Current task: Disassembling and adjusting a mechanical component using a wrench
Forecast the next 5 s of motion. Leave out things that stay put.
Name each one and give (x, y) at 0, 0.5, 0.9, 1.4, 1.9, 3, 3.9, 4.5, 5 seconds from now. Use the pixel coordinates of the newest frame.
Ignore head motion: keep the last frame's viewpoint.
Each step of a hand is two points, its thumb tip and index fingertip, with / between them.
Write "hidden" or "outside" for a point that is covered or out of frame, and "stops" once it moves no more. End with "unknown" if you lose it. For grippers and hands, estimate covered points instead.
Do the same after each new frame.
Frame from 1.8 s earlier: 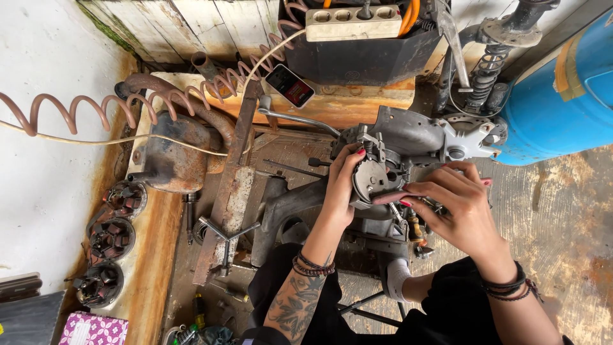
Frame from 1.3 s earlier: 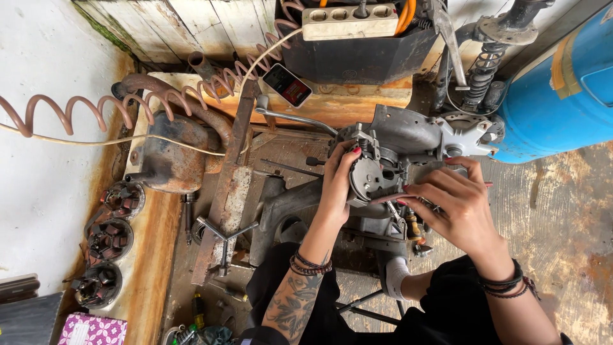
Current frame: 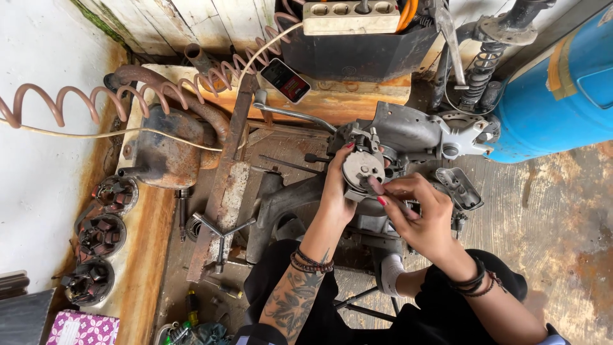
grey metal gear selector housing: (363, 169) (368, 169) (370, 170) (372, 183) (374, 187) (366, 174) (362, 172) (350, 166) (342, 165)
small pinkish-brown cleaning brush: (387, 196) (385, 192) (388, 193) (407, 177) (388, 194) (395, 167) (402, 167) (397, 180) (383, 183)
left hand: (361, 144)/(373, 144) (362, 148)/(367, 149) (360, 148)/(364, 149) (367, 151)/(369, 149) (355, 151)/(365, 156) (334, 154)/(352, 123) (337, 143)/(363, 141) (321, 143)/(360, 142) (315, 144)/(354, 139)
right hand: (382, 196)/(388, 187) (386, 194)/(393, 186) (391, 191)/(397, 187) (409, 186)/(411, 182) (397, 195)/(400, 194) (379, 199)/(385, 167) (397, 189)/(386, 166) (403, 192)/(401, 176) (387, 196)/(387, 178)

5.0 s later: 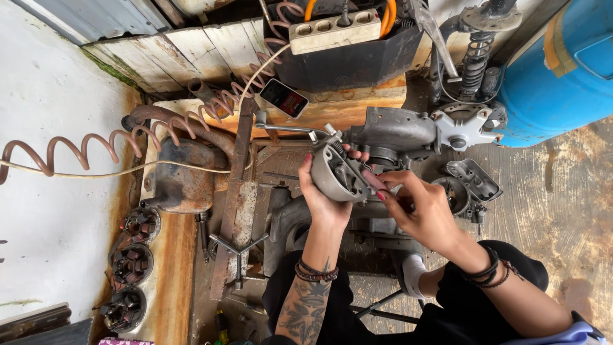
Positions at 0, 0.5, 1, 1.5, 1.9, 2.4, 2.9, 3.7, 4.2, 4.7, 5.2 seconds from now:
grey metal gear selector housing: (338, 172) (339, 170) (355, 173) (348, 177) (353, 177) (366, 180) (362, 185) (372, 195) (388, 204) (390, 203) (390, 212)
small pinkish-brown cleaning brush: (377, 184) (376, 184) (395, 189) (397, 189) (382, 202) (402, 184) (386, 208) (386, 222) (415, 192) (417, 184) (402, 201)
left hand: (309, 155)/(347, 146) (314, 155)/(346, 141) (316, 159)/(359, 140) (308, 153)/(353, 145) (320, 152)/(356, 148) (330, 156)/(367, 155) (325, 154)/(375, 158) (347, 166)/(397, 173) (370, 173)/(391, 187) (376, 175)/(379, 190) (391, 180)/(399, 201)
right hand: (383, 196)/(380, 180) (390, 198)/(383, 188) (408, 190)/(397, 185) (387, 203)/(399, 188) (372, 218)/(388, 201) (386, 203)/(404, 185) (376, 218)/(394, 201) (378, 229)/(400, 212) (405, 215)/(409, 197) (407, 206)/(418, 189) (388, 209)/(413, 190)

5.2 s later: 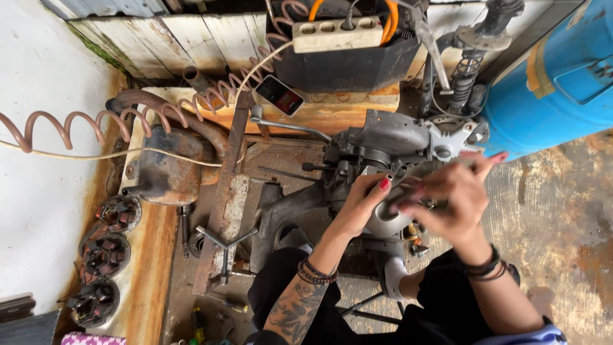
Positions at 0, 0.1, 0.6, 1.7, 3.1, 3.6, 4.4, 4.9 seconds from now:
grey metal gear selector housing: (389, 211) (392, 209) (388, 208) (368, 183) (374, 182) (380, 183) (368, 178) (366, 176)
small pinkish-brown cleaning brush: (404, 199) (414, 184) (406, 195) (402, 181) (413, 175) (407, 187) (395, 195) (389, 199)
left hand: (392, 180)/(397, 200) (393, 180)/(401, 199) (400, 181)/(407, 186) (342, 148)/(373, 157) (365, 156)/(361, 164) (376, 163)/(370, 170) (356, 141)/(355, 152) (351, 133)/(353, 145)
right hand: (391, 206)/(416, 190) (390, 203)/(413, 186) (392, 206)/(415, 189) (387, 195)/(409, 182) (402, 190)/(423, 176) (397, 191)/(415, 183) (386, 194)/(405, 190) (383, 200)/(398, 196)

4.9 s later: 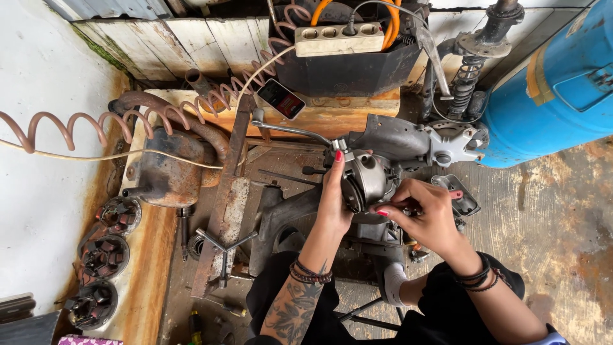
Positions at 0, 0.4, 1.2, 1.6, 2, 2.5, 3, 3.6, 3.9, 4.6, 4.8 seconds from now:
grey metal gear selector housing: (364, 181) (368, 182) (362, 179) (341, 172) (344, 175) (350, 177) stops
small pinkish-brown cleaning brush: (387, 205) (396, 191) (398, 214) (375, 207) (400, 179) (385, 193) (389, 195) (391, 187) (394, 189) (389, 195) (396, 185)
left hand: (349, 139)/(351, 151) (350, 167)/(365, 154) (344, 157)/(350, 155) (301, 148)/(345, 142) (320, 150)/(351, 147) (337, 153)/(336, 154) (339, 149)/(337, 152) (332, 143)/(332, 154) (336, 143)/(345, 150) (332, 149)/(355, 149) (332, 150)/(361, 150)
right hand: (381, 206)/(396, 202) (399, 194)/(400, 184) (390, 202)/(386, 194) (376, 212)/(382, 203) (402, 183)/(410, 180) (388, 199)/(398, 197) (384, 197)/(401, 196) (391, 192)/(407, 192) (391, 195)/(408, 193) (385, 197)/(400, 195) (395, 189)/(409, 188)

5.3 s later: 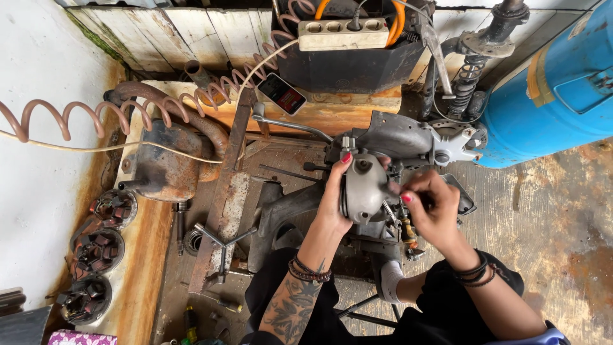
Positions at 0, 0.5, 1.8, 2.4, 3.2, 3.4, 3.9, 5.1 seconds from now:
grey metal gear selector housing: (364, 187) (357, 185) (350, 180) (377, 188) (373, 188) (371, 190) (368, 191) (367, 182)
small pinkish-brown cleaning brush: (400, 191) (386, 212) (390, 202) (406, 203) (398, 216) (395, 220) (394, 226) (394, 178)
left hand: (348, 153)/(379, 155) (343, 150)/(371, 150) (327, 146)/(355, 143) (370, 180)/(373, 144) (394, 188)/(373, 143) (386, 181)/(372, 151) (363, 166)/(361, 155) (368, 169)/(348, 154)
right hand: (400, 192)/(405, 194) (383, 213)/(396, 208) (391, 205)/(401, 200) (374, 226)/(391, 179) (387, 205)/(385, 181) (393, 210)/(382, 183) (367, 218)/(387, 185) (405, 189)/(405, 181)

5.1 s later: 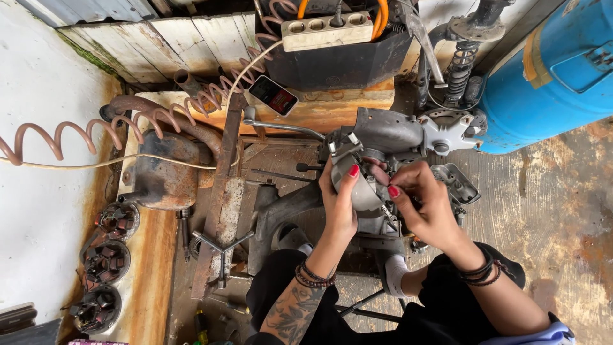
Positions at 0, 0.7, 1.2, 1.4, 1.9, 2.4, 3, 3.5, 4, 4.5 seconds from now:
grey metal gear selector housing: (358, 182) (362, 184) (346, 180) (350, 181) (329, 178) (338, 182) (341, 182) stops
small pinkish-brown cleaning brush: (383, 177) (383, 177) (381, 191) (377, 182) (378, 200) (375, 195) (375, 206) (376, 198) (375, 206) (372, 195)
left hand: (357, 169)/(338, 155) (354, 165)/(356, 156) (327, 160)/(344, 146) (333, 162)/(344, 146) (300, 158)/(328, 143) (324, 165)/(335, 145) (325, 164)/(339, 146) (332, 165)/(344, 149) stops
right hand: (394, 188)/(394, 181) (393, 191)/(389, 187) (394, 196)/(390, 186) (388, 190)/(388, 182) (391, 203)/(385, 202) (389, 204)/(386, 204) (386, 210)/(383, 207) (387, 204)/(384, 203) (386, 210)/(384, 209) (379, 206)/(379, 198)

